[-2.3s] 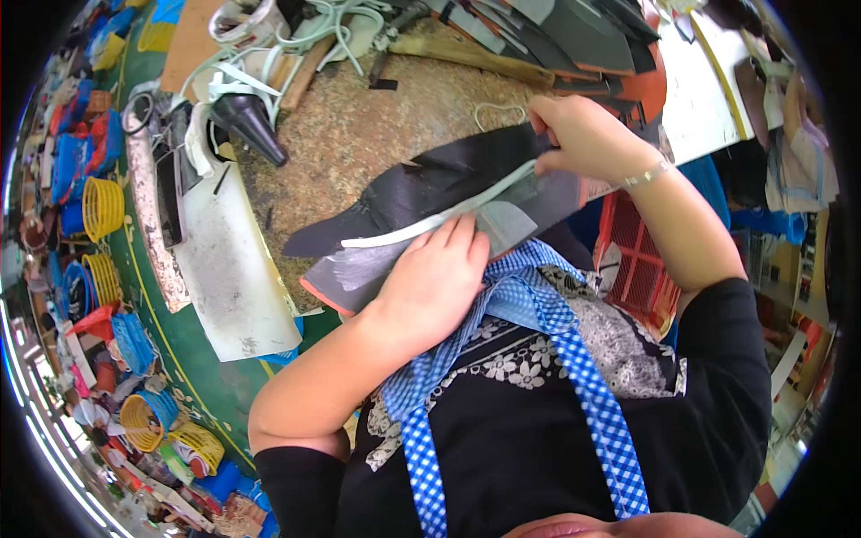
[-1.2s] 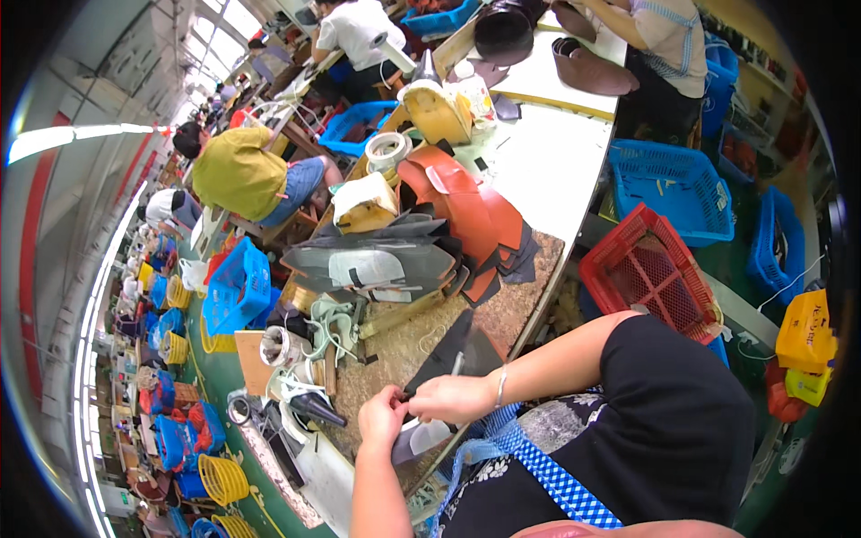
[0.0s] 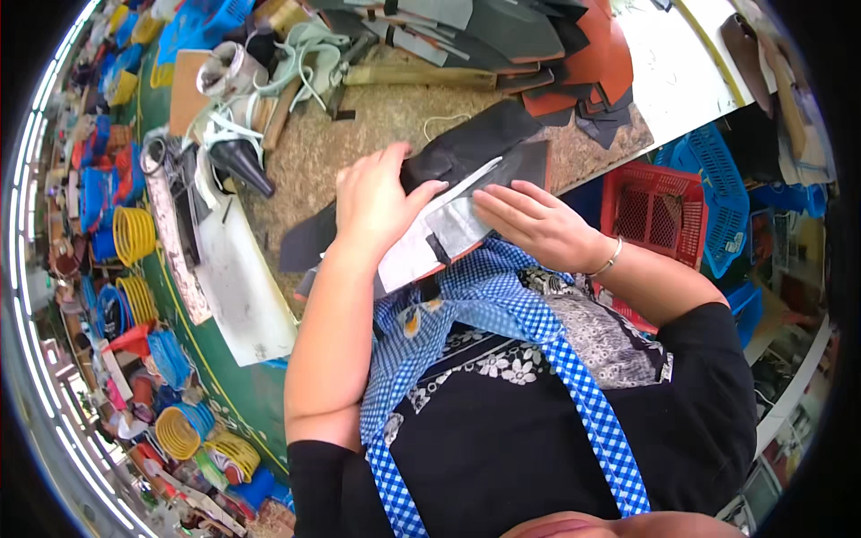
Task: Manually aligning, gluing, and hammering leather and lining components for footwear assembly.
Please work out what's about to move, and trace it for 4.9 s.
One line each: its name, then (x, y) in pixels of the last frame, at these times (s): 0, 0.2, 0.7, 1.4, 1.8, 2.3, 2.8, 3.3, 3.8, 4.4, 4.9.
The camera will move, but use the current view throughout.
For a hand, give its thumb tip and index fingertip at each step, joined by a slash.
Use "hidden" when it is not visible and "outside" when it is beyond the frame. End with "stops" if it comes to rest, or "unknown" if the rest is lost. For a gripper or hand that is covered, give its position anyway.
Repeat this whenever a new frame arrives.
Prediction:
orange leather shoe upper with black lining: (433, 208) (433, 212) (429, 230) (435, 227) (435, 229) (402, 249) (400, 250) (400, 257) (411, 254) (415, 230) (272, 254)
pale green foam strip: (437, 202) (446, 197) (370, 245) (372, 245) hidden hidden hidden hidden hidden hidden hidden
left hand: (421, 170)/(406, 148) (443, 184)/(427, 165) (472, 219)/(461, 212) (500, 220)/(493, 207) (413, 235)/(411, 217) (357, 266)/(374, 248) (334, 276)/(341, 263) (330, 300)/(332, 277) (378, 310)/(370, 274) (424, 277)/(425, 248) (271, 257)/(253, 229)
right hand: (505, 249)/(475, 215) (506, 232)/(487, 197) (507, 242)/(494, 195) (537, 148)/(543, 131) (507, 260)/(471, 213) (455, 243)/(438, 237) (394, 270)/(375, 255) (411, 288)/(374, 273) (456, 278)/(423, 262) (459, 256)/(450, 242) (337, 213)/(339, 188)

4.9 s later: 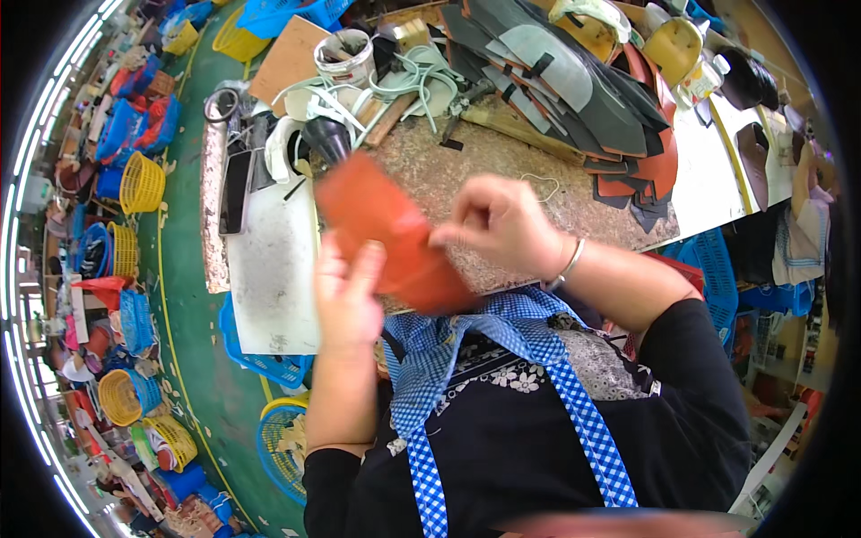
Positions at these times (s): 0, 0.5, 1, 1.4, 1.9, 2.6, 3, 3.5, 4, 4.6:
orange leather shoe upper with black lining: (390, 239) (275, 254) (280, 264) stops
orange leather shoe upper with black lining: hidden (589, 39) (503, 226) (531, 244) (489, 246) (488, 244) (488, 244) (488, 244) (484, 247) (482, 252)
orange leather shoe upper with black lining: (552, 70) (599, 22) (491, 171) (342, 100) (272, 178) stops
pale green foam strip: hidden hidden hidden hidden hidden (493, 193) (509, 233) (542, 189) (483, 257) (453, 266)
left hand: (360, 245)/(343, 212) (273, 225)/(239, 210) (469, 170)/(459, 142) (313, 105)/(319, 110) (393, 96)/(384, 82) (479, 283)/(473, 268) (483, 211)/(480, 217) (517, 176)/(514, 168) (466, 263)/(453, 263) (413, 273)/(409, 274)
right hand: (448, 224)/(456, 203) (623, 56)/(621, 32) (523, 263)/(501, 234) (554, 277)/(534, 256) (517, 301)/(498, 279) (483, 201)/(470, 216) (516, 276)/(516, 298) (541, 190)/(540, 182) (504, 253)/(511, 242) (497, 283)/(475, 263)

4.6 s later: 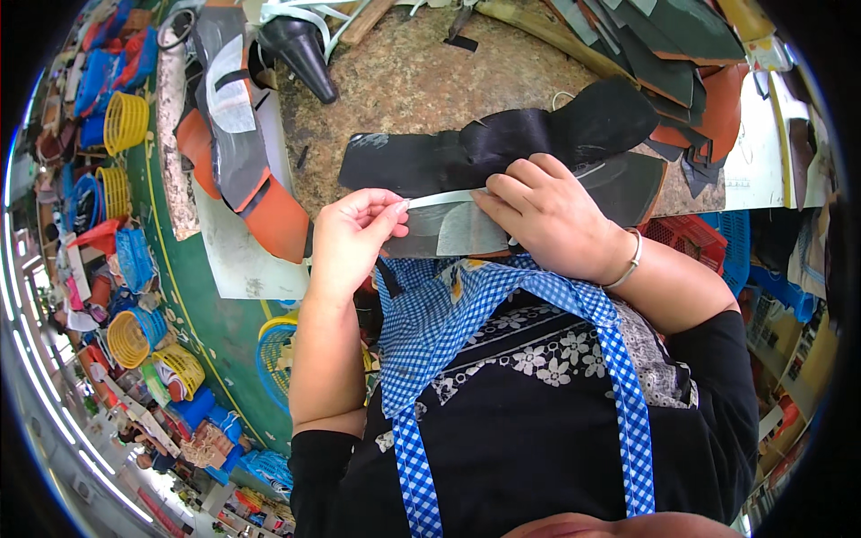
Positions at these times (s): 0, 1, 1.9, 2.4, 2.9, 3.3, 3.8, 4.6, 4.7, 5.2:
orange leather shoe upper with black lining: (495, 182) (500, 181) (493, 211) (482, 210) (473, 210) (470, 213) (471, 215) (491, 206) stops
pale green foam strip: (457, 196) (498, 186) (414, 198) hidden hidden hidden hidden hidden hidden hidden
left hand: (406, 202)/(402, 202) (506, 237)/(516, 212) (554, 232)/(549, 215) (530, 244)/(530, 229) (401, 213)/(423, 193) (360, 228)/(386, 202) (347, 240)/(360, 219) (461, 252)/(468, 218) (455, 249)/(457, 220) (447, 255)/(460, 228)
right hand: (511, 225)/(485, 196) (592, 163)/(609, 152) (627, 176)/(636, 165) (573, 251)/(573, 186) (515, 214)/(499, 203) (462, 263)/(461, 224) (468, 263)/(431, 234) (524, 247)/(507, 215) (500, 256)/(482, 222) (515, 255)/(488, 230)

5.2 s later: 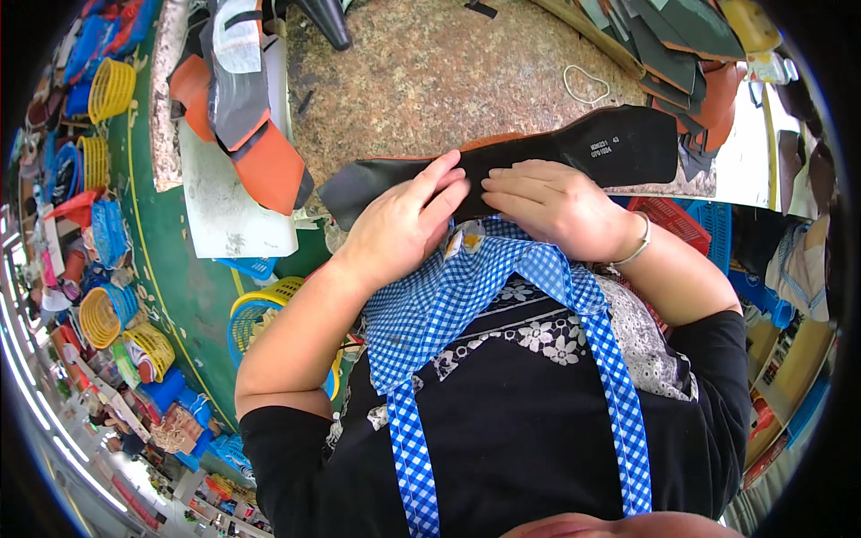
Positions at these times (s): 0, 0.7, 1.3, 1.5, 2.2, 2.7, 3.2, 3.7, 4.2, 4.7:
orange leather shoe upper with black lining: (495, 168) (484, 154) (185, 143) (180, 116) (184, 135) stops
orange leather shoe upper with black lining: (238, 43) (238, 43) (238, 43) (238, 43) (477, 105) (496, 136) (506, 127) (506, 127) (493, 130) (490, 137)
pale green foam strip: hidden hidden hidden hidden hidden hidden outside (507, 147) (475, 148) (446, 155)
left hand: (445, 215)/(462, 186) (467, 202)/(496, 168) (178, 109)/(160, 107) (188, 73)/(129, 79) (458, 165)/(470, 110) (455, 81)/(445, 63) (471, 5)/outside (449, 167)/(444, 160) (450, 146)/(421, 144) (379, 156)/(365, 161)
right hand: (519, 216)/(493, 188) (533, 188)/(531, 173) (473, 151)/(486, 142) (503, 136)/(514, 130) (517, 166)/(497, 129) (513, 204)/(515, 190) (532, 154)/(525, 105) (539, 156)/(545, 146) (506, 162)/(508, 146) (502, 185)/(475, 153)

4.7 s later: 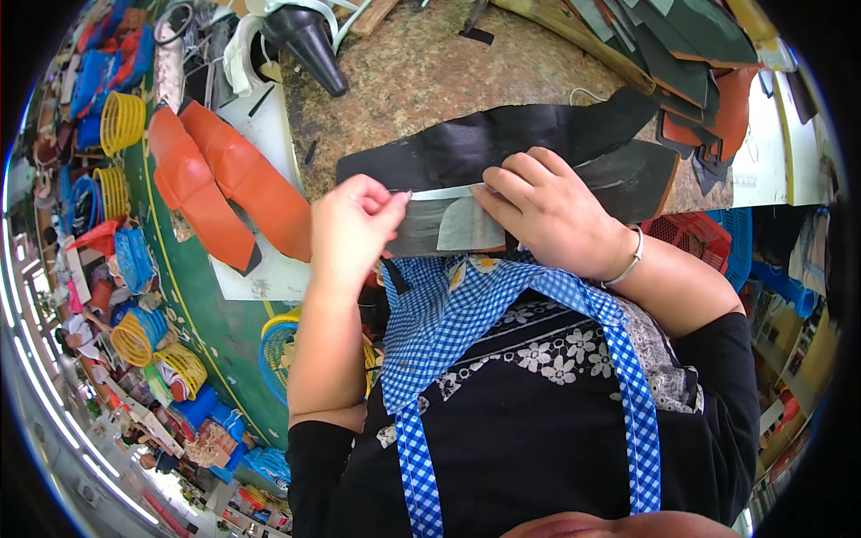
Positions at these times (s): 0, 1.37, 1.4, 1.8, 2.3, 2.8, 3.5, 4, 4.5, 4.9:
orange leather shoe upper with black lining: (498, 182) (541, 180) (544, 180) (510, 209) (498, 211) (489, 214) (476, 215) (496, 205) (479, 201) (224, 139)
pale green foam strip: (457, 192) (539, 172) (541, 170) (423, 198) hidden hidden hidden hidden hidden hidden
left hand: (393, 195)/(379, 201) (546, 145)/(535, 122) (549, 155)/(538, 134) (562, 227)/(559, 207) (533, 241)/(536, 226) (406, 194)/(430, 180) (368, 228)/(382, 206) (403, 266)/(419, 233) (461, 236)/(480, 214) (235, 164)/(199, 141)
right hand: (515, 222)/(486, 191) (605, 202)/(604, 168) (604, 201)/(604, 166) (625, 181)/(639, 170) (587, 248)/(590, 184) (531, 211)/(513, 196) (479, 243)/(447, 220) (462, 255)/(428, 229) (534, 235)/(527, 209) (477, 3)/outside

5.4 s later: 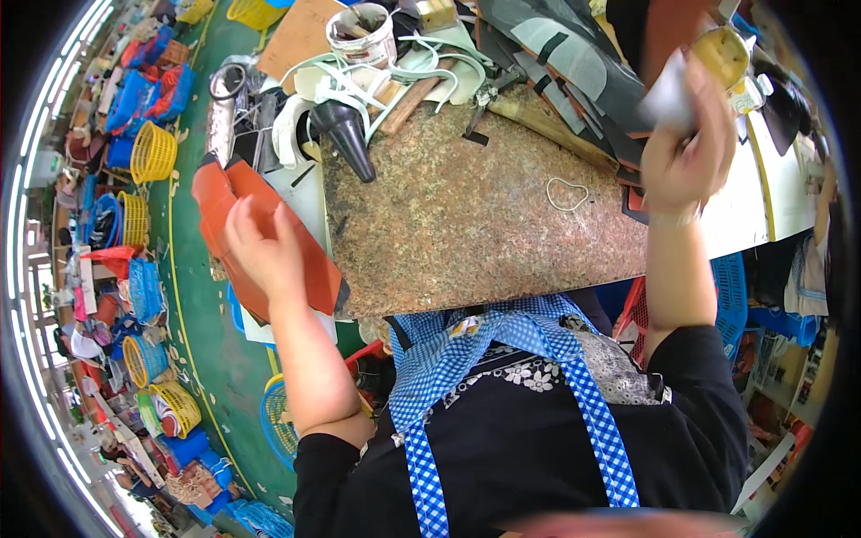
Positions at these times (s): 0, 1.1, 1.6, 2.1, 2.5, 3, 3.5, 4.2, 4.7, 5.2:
orange leather shoe upper with black lining: (669, 81) (497, 268) (499, 252) (499, 250) (494, 256) (492, 258) (495, 257) (512, 257) (495, 275) (483, 276)
pale green foam strip: hidden (545, 158) (496, 262) (470, 265) (460, 268) (473, 263) (498, 259) (538, 248) (435, 268) (425, 269)
left hand: (277, 208)/(249, 196) (474, 168)/(480, 167) (473, 265)/(462, 261) (446, 267)/(425, 269) (414, 271)/(409, 273) (418, 264)/(405, 259) (513, 307)/(514, 288) (539, 242)/(526, 227) (546, 297)/(543, 283) (529, 304)/(530, 293)
right hand: (668, 102)/(666, 70) (519, 227)/(498, 202) (519, 259)/(529, 249) (503, 299)/(484, 275) (497, 291)/(482, 269) (525, 267)/(523, 232) (580, 249)/(585, 242) (584, 265)/(586, 239) (602, 250)/(622, 247) (565, 317)/(561, 262)

